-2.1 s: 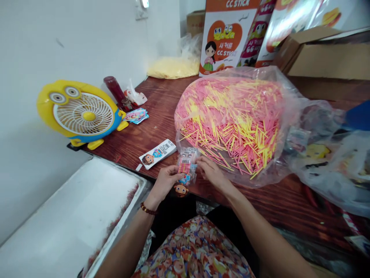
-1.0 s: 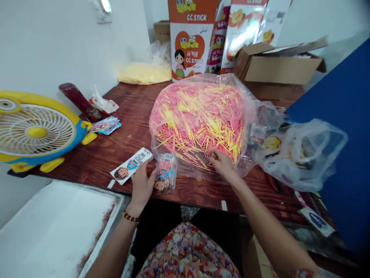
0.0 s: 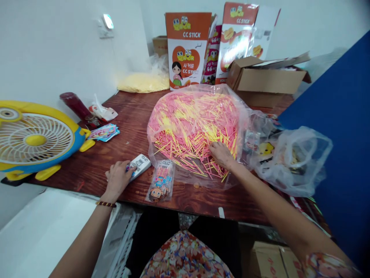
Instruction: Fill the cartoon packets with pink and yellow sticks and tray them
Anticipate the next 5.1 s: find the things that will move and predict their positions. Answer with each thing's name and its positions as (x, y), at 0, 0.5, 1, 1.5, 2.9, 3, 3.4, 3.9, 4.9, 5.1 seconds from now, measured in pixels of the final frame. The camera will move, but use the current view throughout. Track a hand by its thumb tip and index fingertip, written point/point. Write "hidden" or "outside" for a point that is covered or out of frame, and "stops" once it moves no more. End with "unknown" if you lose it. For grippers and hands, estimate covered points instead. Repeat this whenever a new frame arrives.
clear cartoon packet: (138, 166) (132, 171) (127, 170) (127, 170) (169, 194) (170, 193) (175, 192) (179, 193) (183, 187) (183, 186)
bunch of pink and yellow sticks: hidden hidden hidden (197, 151) (195, 162) (195, 162) (196, 169) (189, 168) (201, 161) (197, 165)
left hand: (134, 166)/(131, 163) (131, 164)/(129, 163) (131, 162)/(126, 165) (126, 161)/(127, 160) (172, 182)/(168, 184) (172, 183)/(170, 184) (182, 179)/(179, 183) (182, 181)/(178, 190) (180, 183)/(183, 185) (179, 182)/(182, 183)
right hand: (209, 153)/(209, 152) (199, 149)/(205, 153) (197, 147)/(204, 151) (192, 152)/(193, 151) (192, 163)/(190, 164) (192, 163)/(190, 164) (191, 165)/(187, 169) (188, 172)/(184, 174) (202, 153)/(199, 153) (196, 158)/(193, 157)

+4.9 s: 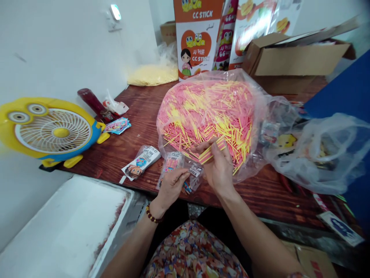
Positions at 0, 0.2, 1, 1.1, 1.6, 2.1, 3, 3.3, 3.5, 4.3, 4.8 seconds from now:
clear cartoon packet: (192, 178) (192, 177) (181, 163) (181, 161) (171, 171) (172, 169) (171, 172) stops
bunch of pink and yellow sticks: (210, 151) (206, 156) (181, 160) (182, 158) (172, 163) hidden hidden hidden hidden hidden hidden
left hand: (189, 174)/(192, 176) (187, 173)/(191, 174) (177, 158)/(181, 156) (175, 158)/(179, 155) (168, 158)/(171, 160) (167, 166)/(166, 156) (143, 157)/(141, 151) (144, 157)/(140, 152) (144, 157)/(139, 154) (141, 155)/(140, 150) (141, 155)/(140, 156)
right hand: (212, 143)/(209, 143) (206, 149)/(202, 148) (193, 157)/(187, 150) (193, 156)/(191, 158) (179, 154)/(180, 156) (189, 154)/(190, 157) (212, 148)/(204, 142) (211, 146)/(206, 144) (210, 145)/(206, 144) (205, 134)/(208, 137) (203, 143)/(204, 142)

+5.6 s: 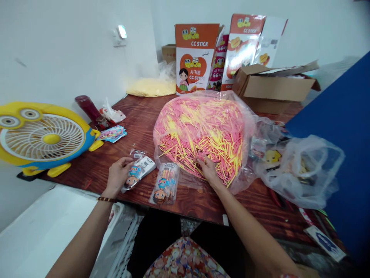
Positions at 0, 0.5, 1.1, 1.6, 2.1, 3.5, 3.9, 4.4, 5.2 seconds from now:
clear cartoon packet: (135, 170) (133, 172) (137, 168) (181, 190) (188, 201) (183, 213) (184, 211) (184, 209) (178, 209)
bunch of mostly pink sticks: (201, 157) (200, 158) (203, 157) (206, 162) (210, 171) (206, 176) (205, 176) (205, 164) (203, 159)
left hand: (134, 163)/(133, 162) (136, 162)/(134, 162) (137, 157)/(134, 158) (182, 176)/(178, 179) (186, 183)/(183, 185) (183, 196)/(180, 200) stops
right hand: (196, 158)/(195, 159) (197, 160)/(195, 159) (199, 158)/(198, 158) (202, 163)/(198, 162) (206, 172)/(200, 172) (201, 179)/(195, 179) (201, 176)/(195, 177) (201, 165)/(201, 170) (197, 161)/(200, 165)

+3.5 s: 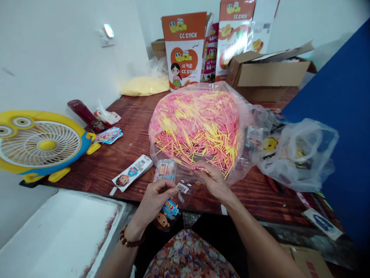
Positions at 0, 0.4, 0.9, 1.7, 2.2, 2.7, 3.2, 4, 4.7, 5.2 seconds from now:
clear cartoon packet: (173, 203) (175, 202) (176, 199) (175, 201) (176, 192) (174, 193) (174, 195) (179, 184) (181, 180) (172, 172)
bunch of mostly pink sticks: (199, 168) (199, 168) (201, 157) (199, 152) (199, 151) (193, 164) (182, 168) (187, 162) (186, 163) (173, 169)
left hand: (179, 189)/(176, 193) (179, 188)/(177, 192) (180, 187)/(177, 191) (179, 188)/(176, 191) (178, 180)/(175, 185) (177, 180)/(174, 186) (178, 181)/(175, 187) (174, 180)/(176, 187) (175, 177)/(178, 178) (169, 167)/(172, 166)
right hand: (195, 171)/(189, 171) (195, 169)/(189, 170) (197, 159)/(198, 163) (193, 155)/(196, 159) (194, 151)/(193, 154) (190, 164)/(190, 165) (180, 171)/(177, 172) (183, 165)/(184, 169) (181, 162)/(177, 161) (179, 165)/(174, 157)

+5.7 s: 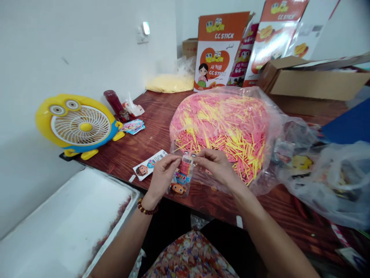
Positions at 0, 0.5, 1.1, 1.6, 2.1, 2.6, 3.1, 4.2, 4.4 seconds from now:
clear cartoon packet: (150, 164) (150, 164) (150, 164) (150, 164) (150, 164) (161, 161) (159, 159) (174, 159) (201, 180)
bunch of pink and yellow sticks: hidden hidden hidden hidden (225, 148) (222, 157) (224, 154) (221, 161) (225, 159)
left hand: (180, 161)/(184, 162) (177, 171)/(177, 162) (158, 160)/(156, 154) (157, 161)/(153, 157) (155, 159)/(152, 157) (153, 157)/(153, 159) (150, 154)/(150, 155) (160, 157)/(156, 156) (190, 170)/(185, 172)
right hand: (193, 159)/(195, 163) (193, 160)/(194, 163) (205, 142)/(209, 143) (208, 147)/(207, 148) (219, 149)/(220, 151) (216, 158)/(217, 159) (218, 154)/(218, 158) (215, 159)/(212, 161) (220, 156)/(217, 159)

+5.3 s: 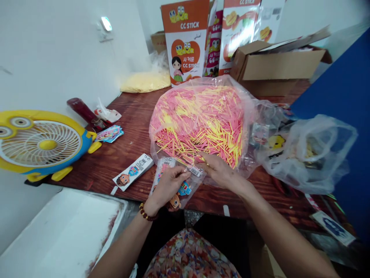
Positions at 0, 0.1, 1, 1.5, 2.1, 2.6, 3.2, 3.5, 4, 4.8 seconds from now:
clear cartoon packet: (185, 188) (185, 188) (188, 185) (188, 174) (186, 163) (179, 160) (174, 162) (176, 163) (173, 165) (163, 174)
bunch of pink and yellow sticks: (201, 159) (203, 158) (196, 160) (191, 161) (192, 157) (180, 154) (176, 156) (177, 156) (172, 157) (164, 165)
left hand: (191, 173)/(186, 181) (190, 173)/(186, 183) (188, 174)/(192, 176) (189, 167)/(190, 168) (180, 158)/(184, 157) (173, 154)/(179, 151) (169, 152)/(174, 151) (180, 164)/(179, 162) (174, 163)/(177, 164) (165, 166)/(165, 169)

